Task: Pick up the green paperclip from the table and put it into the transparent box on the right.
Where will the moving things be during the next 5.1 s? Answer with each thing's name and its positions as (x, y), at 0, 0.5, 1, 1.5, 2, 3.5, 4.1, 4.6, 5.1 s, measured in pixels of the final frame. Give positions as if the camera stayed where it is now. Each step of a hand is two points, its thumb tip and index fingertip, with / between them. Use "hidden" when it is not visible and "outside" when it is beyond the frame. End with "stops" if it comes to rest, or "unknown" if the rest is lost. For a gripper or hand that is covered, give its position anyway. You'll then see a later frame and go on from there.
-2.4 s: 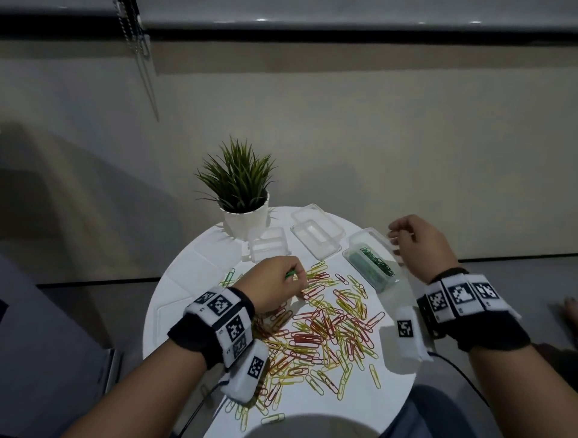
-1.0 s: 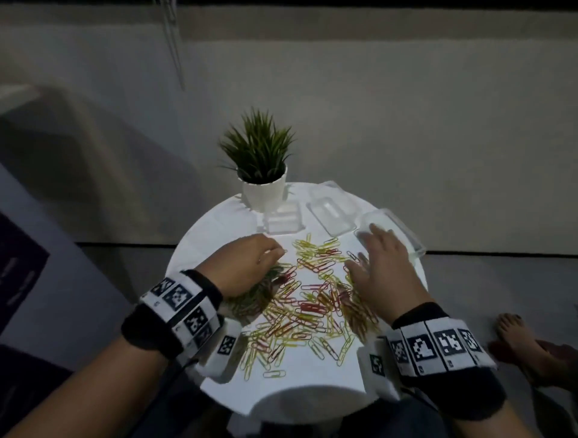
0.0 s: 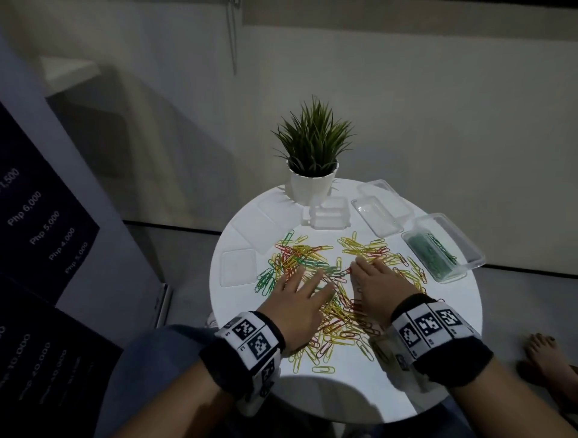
left hand: (321, 306)/(333, 278) (306, 256)/(313, 254) (331, 258)/(327, 255) (314, 232)/(315, 233) (308, 244)/(313, 250) (288, 232)/(289, 248) (309, 256)/(307, 258) (310, 261)/(307, 262) (314, 262)/(314, 261)
right hand: (362, 293)/(351, 259) (335, 269)/(339, 265) (357, 265)/(355, 264) (372, 250)/(370, 255) (347, 275)/(345, 276) (316, 255)/(314, 258) (336, 270)/(341, 276) (346, 240)/(343, 247) (330, 260)/(306, 251)

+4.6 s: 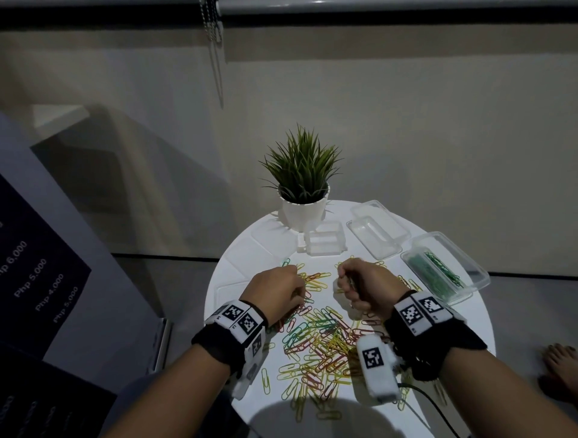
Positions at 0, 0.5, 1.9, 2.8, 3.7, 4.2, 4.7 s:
left hand: (308, 292)/(305, 293) (312, 293)/(312, 291) (299, 278)/(305, 282) (291, 280)/(294, 281) (299, 279)/(289, 288) (274, 245)/(270, 260) (272, 283)/(268, 288)
right hand: (343, 268)/(341, 276) (328, 289)/(303, 281) (313, 280)/(303, 281) (325, 299)/(328, 299) (340, 282)/(329, 284) (323, 290)/(315, 298) (305, 284)/(302, 282)

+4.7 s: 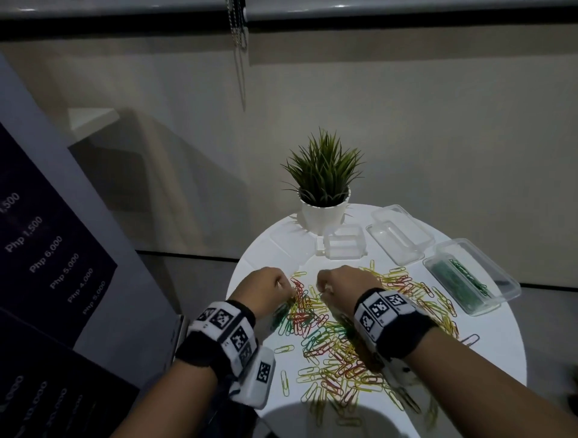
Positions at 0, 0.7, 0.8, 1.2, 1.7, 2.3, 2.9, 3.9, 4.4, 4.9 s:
left hand: (292, 285)/(288, 290) (310, 297)/(302, 289) (308, 289)/(303, 285) (298, 286)/(300, 283) (299, 282)/(300, 281) (306, 289)/(306, 282) (293, 245)/(287, 267) (317, 319)/(312, 314) (320, 320)/(311, 315) (310, 293)/(308, 304)
right hand: (324, 288)/(321, 285) (356, 275)/(358, 288) (351, 282)/(338, 289) (352, 289)/(339, 288) (335, 290)/(333, 287) (343, 289)/(352, 285) (362, 319)/(333, 302) (357, 279)/(362, 288) (351, 300)/(343, 311) (342, 316)/(348, 314)

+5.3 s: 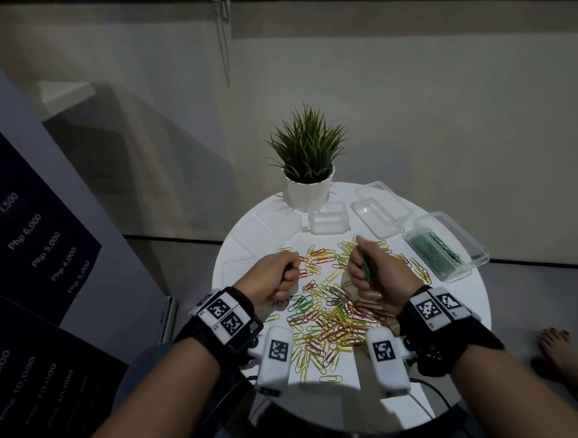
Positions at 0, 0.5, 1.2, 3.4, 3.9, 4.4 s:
left hand: (297, 255)/(296, 267) (314, 283)/(316, 272) (320, 280)/(318, 281) (298, 292)/(292, 299) (293, 262)/(292, 271) (292, 263)/(305, 271)
right hand: (353, 240)/(358, 261) (356, 283)/(344, 292) (332, 287)/(336, 283) (346, 289)/(351, 296) (356, 267)/(357, 278) (355, 271)/(355, 284)

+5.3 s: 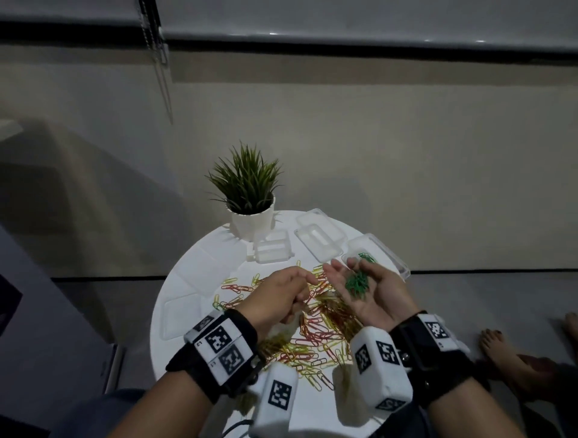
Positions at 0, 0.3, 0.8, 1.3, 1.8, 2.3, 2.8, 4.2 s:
bunch of green paperclips: (357, 284) (333, 303) (321, 304) (322, 300) (323, 305) (326, 310) (323, 308) (317, 309)
left hand: (302, 275)/(317, 284) (334, 316)/(325, 305) (310, 303)/(312, 295) (316, 315)/(313, 312) (306, 291)/(309, 290) (289, 287)/(286, 280) (325, 301)/(324, 291) (315, 300)/(315, 293)
right hand: (356, 257)/(349, 260) (325, 283)/(315, 280) (317, 284)/(309, 284) (314, 282)/(312, 283) (320, 285)/(318, 285) (346, 277)/(318, 286) (352, 271)/(316, 284) (336, 273)/(300, 280)

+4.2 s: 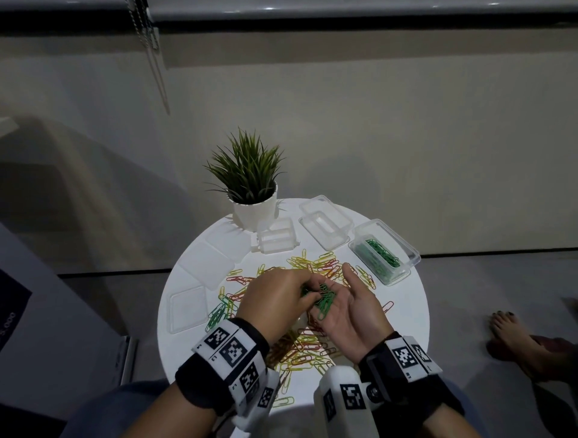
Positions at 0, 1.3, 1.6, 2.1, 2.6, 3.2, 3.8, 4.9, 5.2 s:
bunch of green paperclips: (324, 299) (379, 252) stops
left hand: (322, 290)/(322, 283) (298, 248)/(306, 265) (403, 232)/(390, 236) (402, 251)/(392, 257) (337, 196)/(347, 217) (232, 367)/(249, 348) (229, 359)/(249, 322) (245, 332)/(241, 330) (246, 330)/(248, 333)
right hand: (343, 262)/(305, 270) (400, 243)/(405, 227) (386, 258)/(398, 247) (389, 258)/(395, 250) (391, 256)/(413, 236) (293, 371)/(279, 342) (282, 330)/(269, 311) (259, 326)/(264, 316) (270, 325)/(264, 321)

